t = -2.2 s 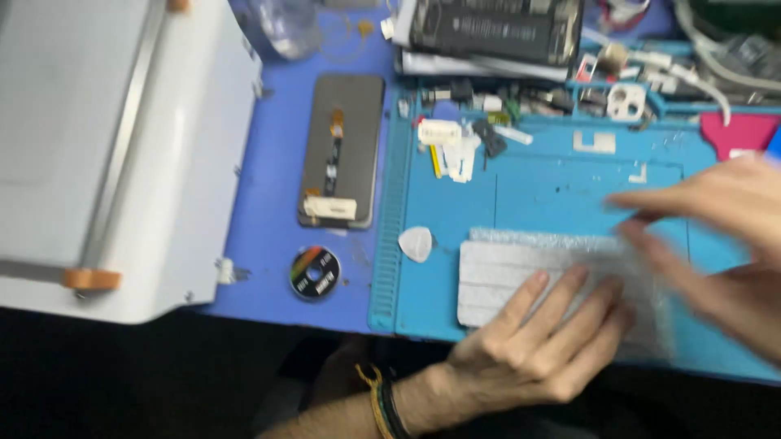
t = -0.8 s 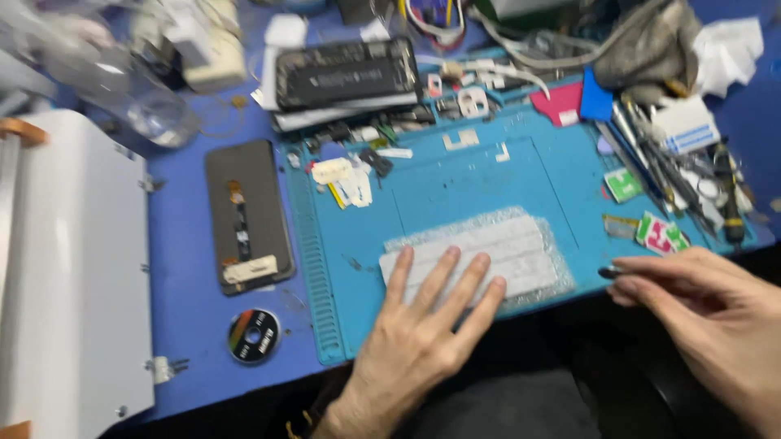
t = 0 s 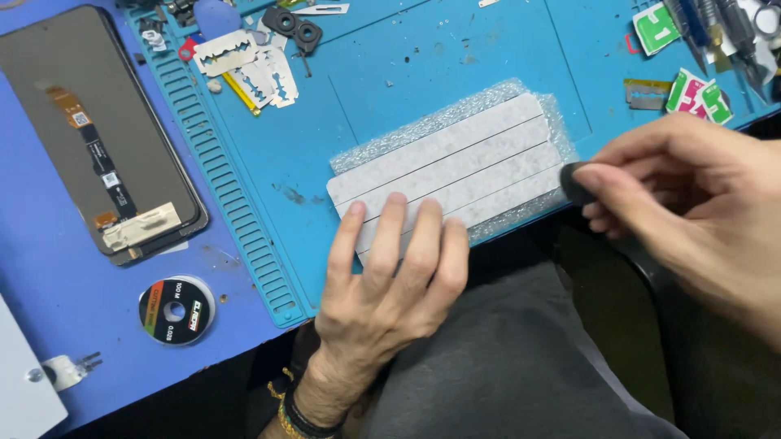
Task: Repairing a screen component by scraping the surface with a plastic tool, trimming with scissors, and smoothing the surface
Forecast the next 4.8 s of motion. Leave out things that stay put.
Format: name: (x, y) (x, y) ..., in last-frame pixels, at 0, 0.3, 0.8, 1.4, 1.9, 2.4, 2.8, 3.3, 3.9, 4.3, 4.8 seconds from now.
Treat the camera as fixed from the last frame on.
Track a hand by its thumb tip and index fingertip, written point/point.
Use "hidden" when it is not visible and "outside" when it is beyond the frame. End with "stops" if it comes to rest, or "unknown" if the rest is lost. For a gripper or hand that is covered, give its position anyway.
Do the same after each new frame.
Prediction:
thin gray scraping pick: (576, 183) (477, 200) (477, 210) (567, 170) (496, 200) (588, 154) (540, 187) (521, 197) (493, 228) (507, 207) (622, 145)
left hand: (448, 228)/(455, 222) (458, 239)/(465, 214) (461, 231)/(464, 218) (456, 224)/(452, 233) (452, 236)/(457, 229) (451, 233)/(448, 241) (450, 230)/(448, 241) (456, 229)/(450, 237) (457, 231)/(455, 239) stops
right hand: (579, 180)/(585, 172) (478, 197)/(489, 191) (477, 208)/(491, 208) (576, 149)/(589, 148) (493, 196)/(514, 193) (594, 133)/(611, 133) (546, 167)/(563, 166) (529, 191)/(546, 187) (498, 222)/(510, 214) (509, 198)/(522, 190) (631, 125)/(655, 126)

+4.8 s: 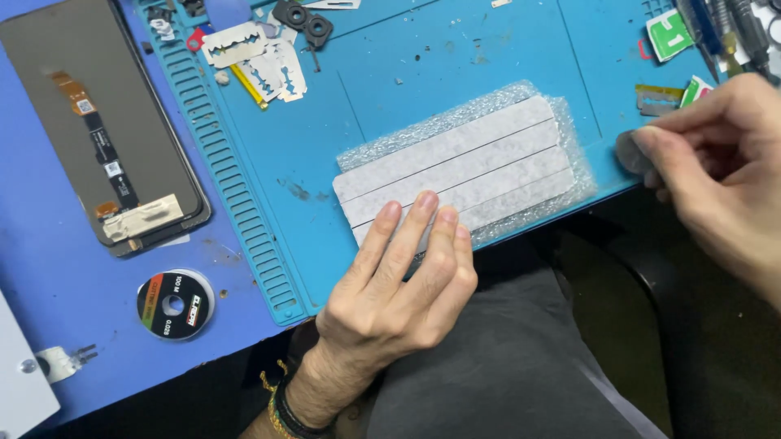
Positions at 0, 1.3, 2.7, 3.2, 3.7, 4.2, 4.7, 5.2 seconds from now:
thin gray scraping pick: (631, 151) (484, 188) (475, 189) (547, 158) (556, 158) (463, 188) (612, 146) (528, 163)
right hand: (640, 131)/(665, 133) (485, 181)/(511, 183) (475, 184)/(503, 181) (545, 151)/(576, 149) (562, 137)/(583, 131) (464, 183)/(489, 182) (611, 131)/(631, 139) (533, 149)/(554, 145)

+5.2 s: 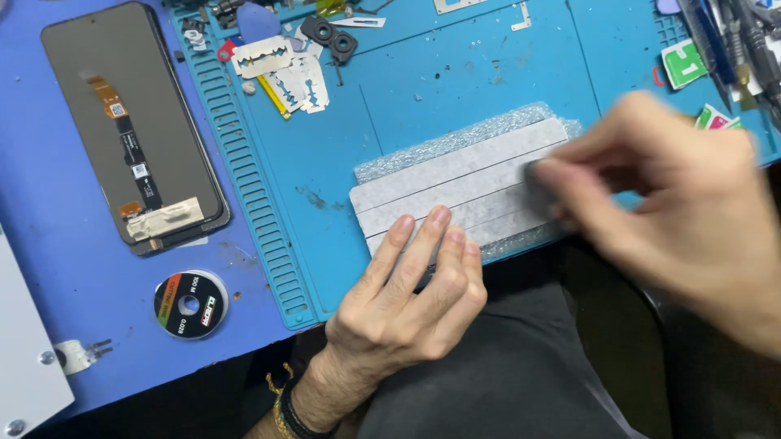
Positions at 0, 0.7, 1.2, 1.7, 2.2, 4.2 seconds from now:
thin gray scraping pick: (538, 183) (611, 149) (541, 163) (471, 197) (598, 142) (564, 137)
right hand: (543, 170)/(564, 166) (614, 125)/(625, 119) (539, 157)/(559, 146) (490, 193)/(512, 186) (583, 134)/(607, 133) (521, 142)/(547, 134)

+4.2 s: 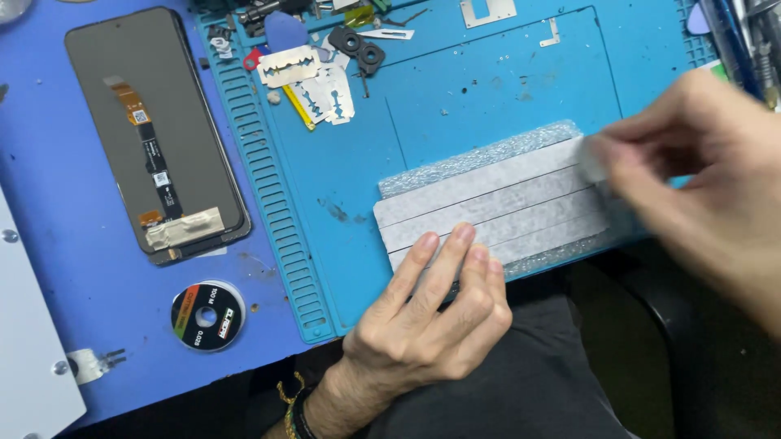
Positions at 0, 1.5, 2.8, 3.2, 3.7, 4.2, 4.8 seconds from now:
thin gray scraping pick: (593, 159) (621, 140) (474, 177) (462, 179) (530, 158) (628, 125) (522, 165)
right hand: (548, 161)/(576, 154) (604, 132)/(624, 123) (495, 160)/(516, 155) (479, 165)/(501, 161) (535, 142)/(558, 142) (614, 111)/(637, 108) (540, 150)/(563, 144)

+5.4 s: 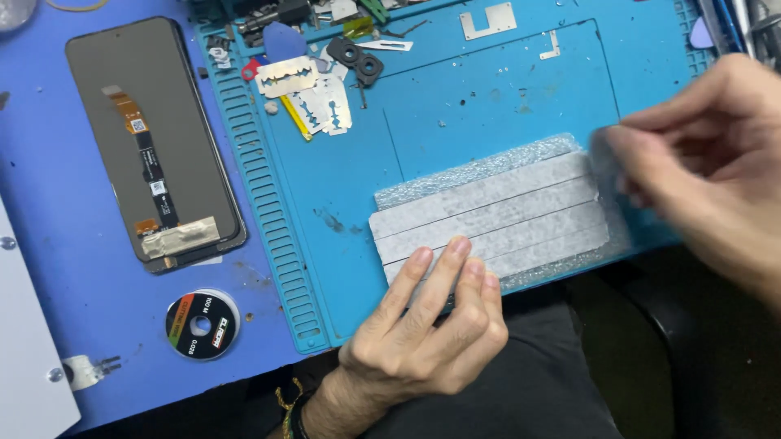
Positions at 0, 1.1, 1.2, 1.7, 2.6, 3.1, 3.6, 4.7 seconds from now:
screen panel covered in white tape strips: (489, 229) (485, 225) (493, 227) (488, 227) (498, 229) (493, 233) (504, 231) (552, 231)
thin gray scraping pick: (605, 154) (541, 198) (648, 179) (577, 216) (511, 260) (577, 253) (700, 226) (688, 151)
left hand: (491, 275)/(490, 282) (491, 275)/(491, 283) (492, 275)/(491, 283) (494, 275)/(491, 284) (495, 283)/(490, 291) (494, 288)/(486, 303) (498, 286)/(497, 296) (607, 258)/(617, 193)
right hand: (592, 137)/(618, 131) (550, 196)/(570, 193) (619, 172)/(648, 165) (582, 207)/(598, 200) (529, 260)/(551, 256) (589, 249)/(611, 249) (698, 214)/(701, 216) (706, 151)/(710, 121)

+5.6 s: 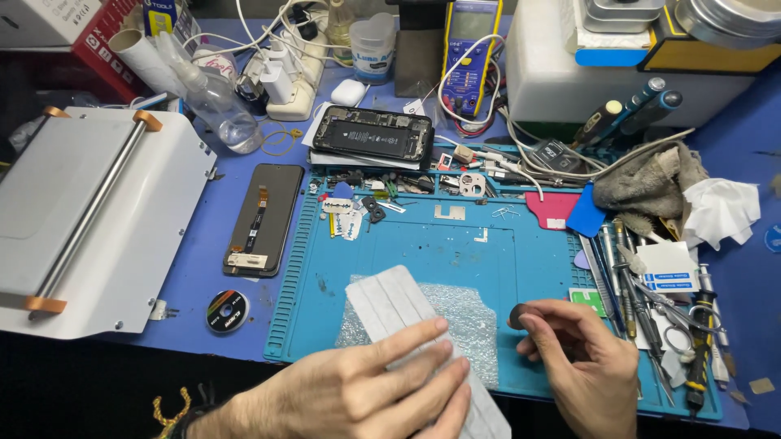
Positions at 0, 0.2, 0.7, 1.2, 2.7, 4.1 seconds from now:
screen panel covered in white tape strips: (427, 362) (428, 374) (409, 381) (404, 389) (381, 350) (379, 344)
thin gray scraping pick: (519, 316) (518, 318) (521, 315) (522, 314) (524, 322) (422, 307)
left hand: (447, 393)/(461, 382) (411, 413)/(447, 416) (408, 434)/(423, 415) (401, 414)/(404, 409) (374, 377)/(391, 372) (364, 380)/(384, 374)
right hand: (528, 320)/(529, 308) (527, 320)/(528, 308) (527, 318)/(530, 308) (528, 317)/(529, 307) (536, 323)/(525, 318) (436, 392)/(422, 344)

